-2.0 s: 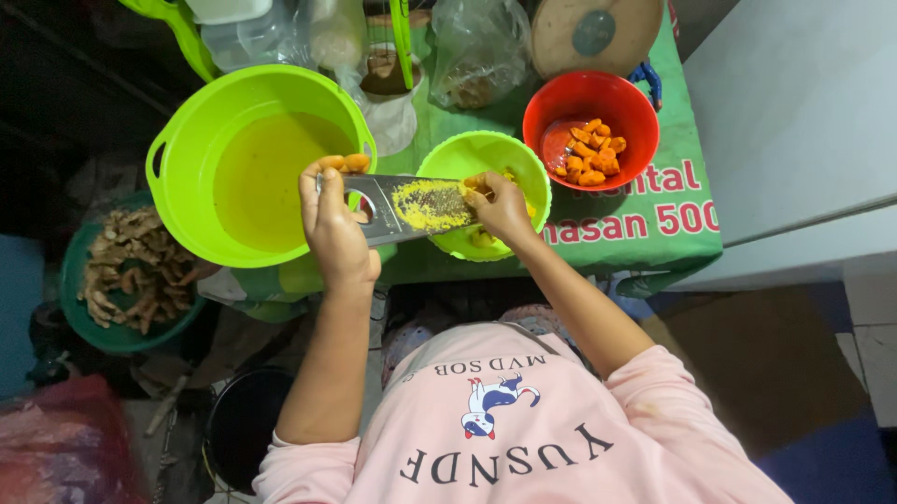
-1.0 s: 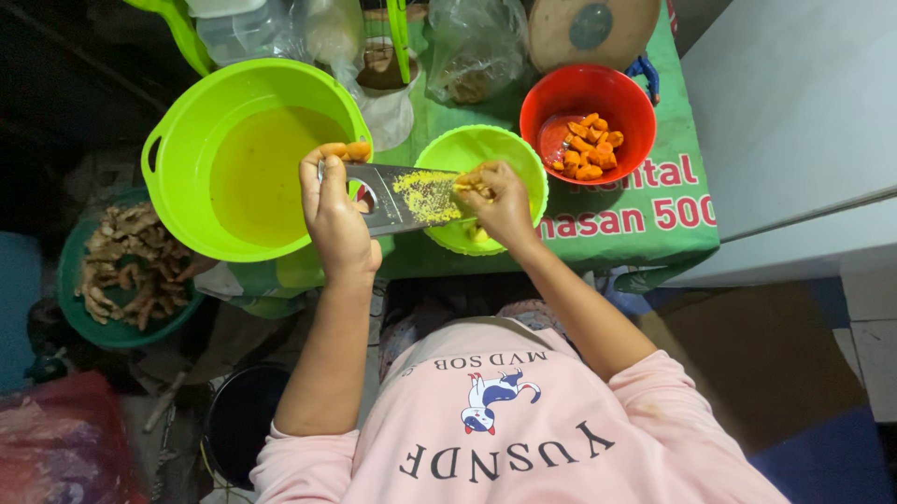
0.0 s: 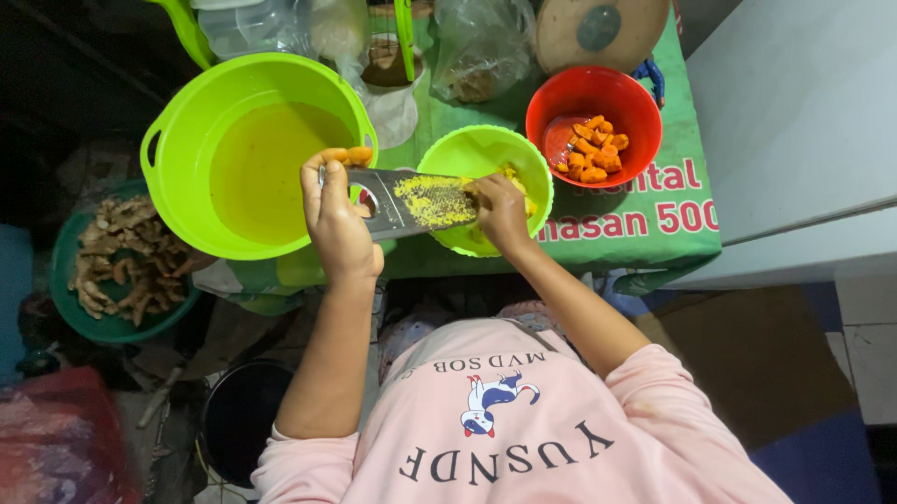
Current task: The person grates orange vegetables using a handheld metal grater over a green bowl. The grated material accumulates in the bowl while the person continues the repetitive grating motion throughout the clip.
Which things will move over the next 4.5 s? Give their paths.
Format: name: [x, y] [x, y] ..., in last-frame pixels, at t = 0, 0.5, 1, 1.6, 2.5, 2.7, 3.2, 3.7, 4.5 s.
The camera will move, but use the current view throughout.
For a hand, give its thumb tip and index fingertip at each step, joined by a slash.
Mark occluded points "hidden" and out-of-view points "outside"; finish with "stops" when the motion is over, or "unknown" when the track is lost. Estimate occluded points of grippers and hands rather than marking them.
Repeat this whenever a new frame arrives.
small piece of yellow root: [472, 195] [447, 199] [432, 208] [433, 204] [454, 202] [419, 211] [419, 210] [440, 204] [442, 202]
right hand: [478, 193]/[463, 180] [458, 197]/[444, 187] [454, 215]/[434, 201] [451, 208]/[436, 198] [460, 204]/[447, 195] [447, 218]/[431, 207] [450, 221]/[430, 207] [459, 210]/[441, 198] [460, 204]/[442, 194]

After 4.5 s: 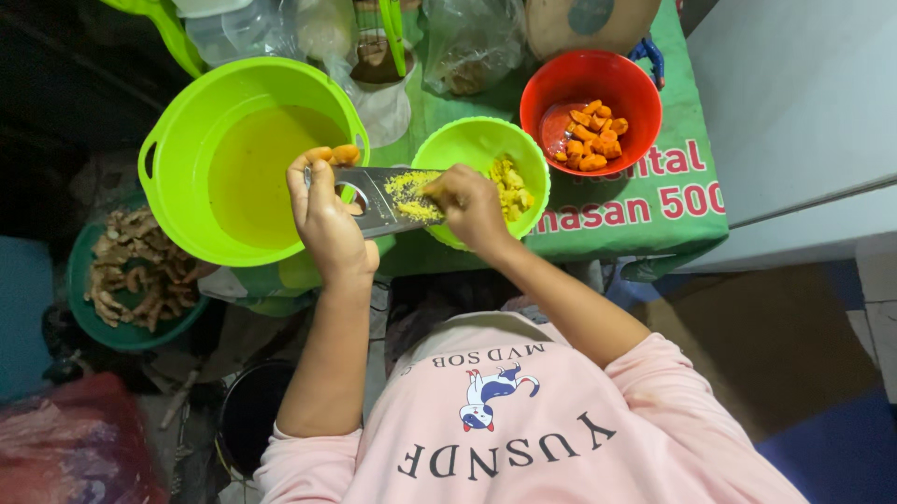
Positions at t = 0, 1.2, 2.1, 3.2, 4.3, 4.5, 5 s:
metal hand grater: [395, 199] [380, 204] [344, 226] [357, 234] [371, 239] [358, 244] [379, 237]
small piece of yellow root: [432, 197] [462, 178] [417, 202] [422, 210] [469, 194] [465, 208] [480, 199]
left hand: [317, 165]/[324, 153] [289, 182]/[310, 161] [265, 208]/[294, 196] [286, 219]/[297, 216] [399, 274]/[327, 224] [390, 277]/[321, 219] [407, 266]/[343, 213]
right hand: [450, 198]/[431, 189] [465, 181]/[463, 172] [428, 202]/[418, 196] [434, 212]/[422, 208] [478, 197]/[471, 188] [471, 214]/[466, 206] [487, 201]/[473, 195]

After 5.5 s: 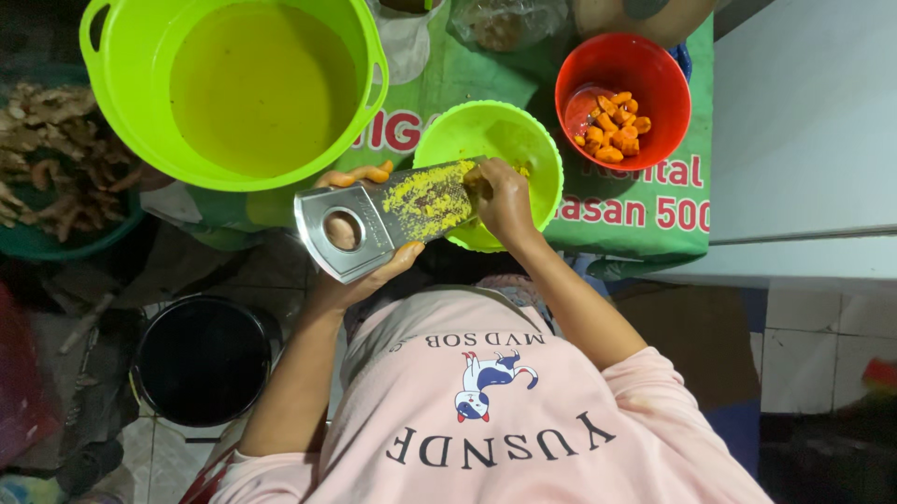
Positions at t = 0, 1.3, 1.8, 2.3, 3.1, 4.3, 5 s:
metal hand grater: [391, 213] [400, 220] [401, 214] [401, 217] [399, 218] [403, 219] [409, 199]
small piece of yellow root: [474, 178] [450, 202] [463, 184] [475, 173] [482, 172] stops
left hand: [422, 250]/[359, 180] [431, 252]/[367, 189] [432, 254]/[369, 191] [433, 254]/[368, 196] [431, 263]/[365, 195] [435, 255]/[370, 193] [439, 232]/[379, 167]
right hand: [477, 186]/[467, 173] [462, 202]/[451, 191] [474, 193]/[461, 179] [475, 177]/[472, 171] [492, 183]/[477, 169] [489, 175]/[480, 164] [493, 169]/[481, 162]

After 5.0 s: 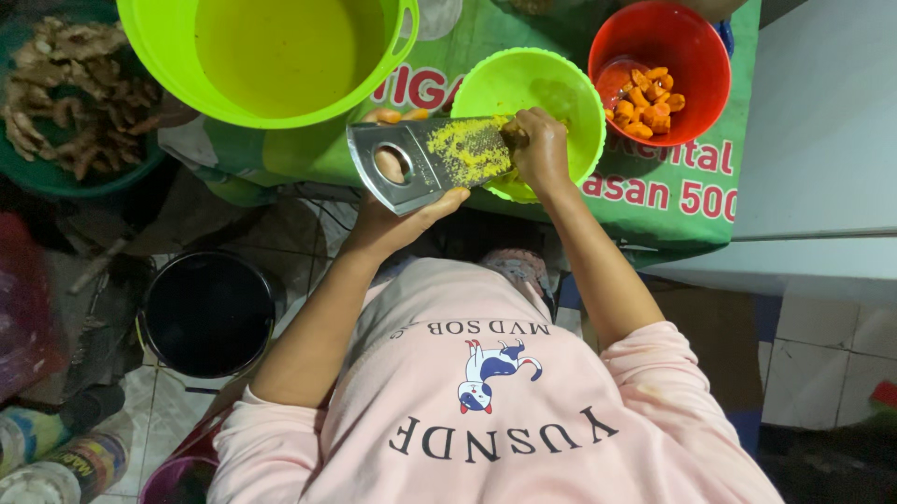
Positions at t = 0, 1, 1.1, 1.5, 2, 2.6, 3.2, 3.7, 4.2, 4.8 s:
metal hand grater: [435, 157] [444, 156] [443, 151] [444, 157] [443, 159] [447, 159] [455, 157] [453, 162] [451, 160] [479, 149]
small piece of yellow root: [510, 132] [517, 126] [516, 120] [512, 131] [509, 137] [482, 154] [481, 154] [495, 150] [497, 141] [536, 97]
left hand: [463, 195]/[405, 120] [469, 195]/[414, 116] [470, 196]/[413, 119] [468, 202]/[421, 125] [467, 202]/[428, 124] [473, 205]/[432, 126] [483, 208]/[436, 126] [482, 204]/[430, 121] [481, 204]/[421, 122] [492, 198]/[464, 120]
right hand: [522, 136]/[510, 128] [527, 138]/[516, 125] [523, 133]/[513, 117] [513, 140]/[504, 126] [523, 148]/[512, 132] [499, 166]/[490, 153] [499, 172]/[489, 159] [506, 161]/[499, 149] [512, 146]/[499, 132] [540, 108]/[532, 97]

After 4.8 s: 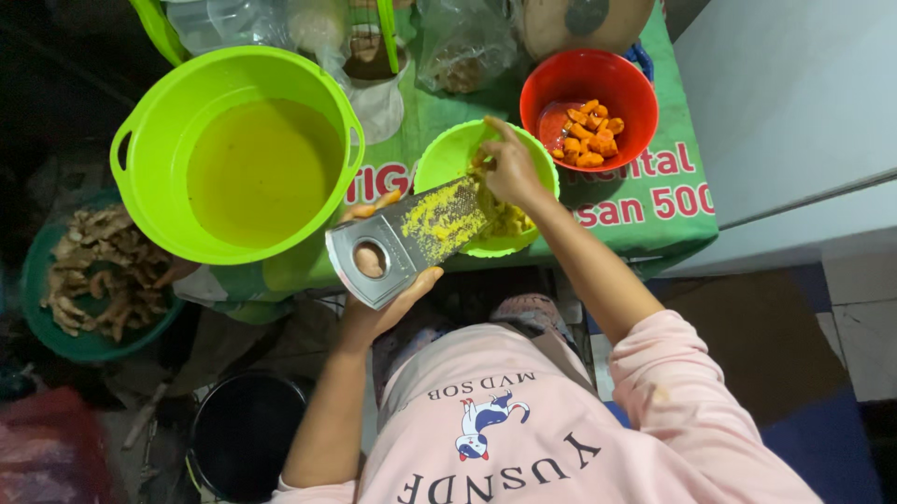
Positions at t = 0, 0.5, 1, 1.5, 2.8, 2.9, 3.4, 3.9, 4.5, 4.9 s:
metal hand grater: [409, 235] [408, 241] [404, 239] [388, 232] [363, 236] [362, 241] [353, 244] [355, 241] [356, 239] [363, 240]
small piece of yellow root: [481, 162] [470, 178] [479, 205] [460, 215] [458, 212] [442, 222] [446, 223] [466, 209] [438, 220] [459, 215]
small green scalloped bowl: [486, 188] [486, 218] stops
left hand: [437, 271]/[386, 218] [433, 279]/[391, 220] [395, 310]/[375, 233] [291, 205]/[314, 179] [290, 188]/[319, 185] [291, 187]/[319, 184] [291, 186]/[315, 185] [286, 188]/[303, 179] [264, 183]/[305, 176] [269, 186]/[305, 180]
right hand: [488, 170]/[477, 163] [486, 187]/[466, 182] [479, 219]/[474, 206] [472, 226]/[456, 205] [457, 209]/[450, 206] [453, 222]/[440, 214] [451, 218]/[443, 213] [472, 213]/[463, 204] [447, 223]/[439, 220] [460, 212]/[450, 206]

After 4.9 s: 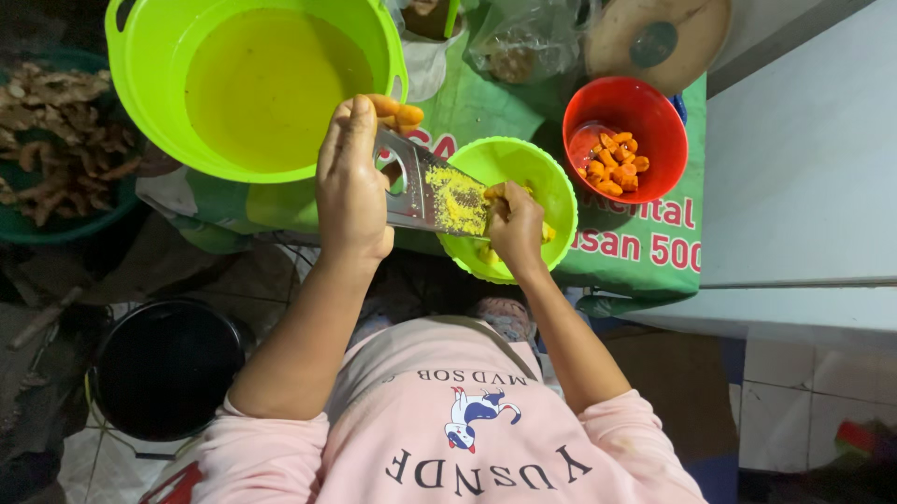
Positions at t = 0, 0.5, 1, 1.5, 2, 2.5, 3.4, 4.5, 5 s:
metal hand grater: [430, 192] [430, 196] [433, 193] [442, 190] [457, 195] [468, 195] [486, 206] [491, 205] [481, 201]
small piece of yellow root: [493, 200] [495, 202] [493, 202] [492, 193] [471, 200] [477, 200] [518, 203] hidden hidden
left hand: [356, 105]/[391, 112] [355, 104]/[390, 111] [363, 106]/[388, 112] [374, 116]/[390, 113] [395, 121]/[411, 118] [411, 128]/[423, 124] [421, 139]/[430, 130] [446, 185]/[459, 127] [439, 173]/[450, 121]
right hand: [494, 197]/[488, 189] [495, 200]/[490, 193] [496, 204]/[492, 193] [491, 196]/[490, 190] [481, 210]/[476, 200] [481, 210]/[478, 203] [515, 205]/[518, 200] [480, 244]/[473, 235] [497, 226]/[498, 221]

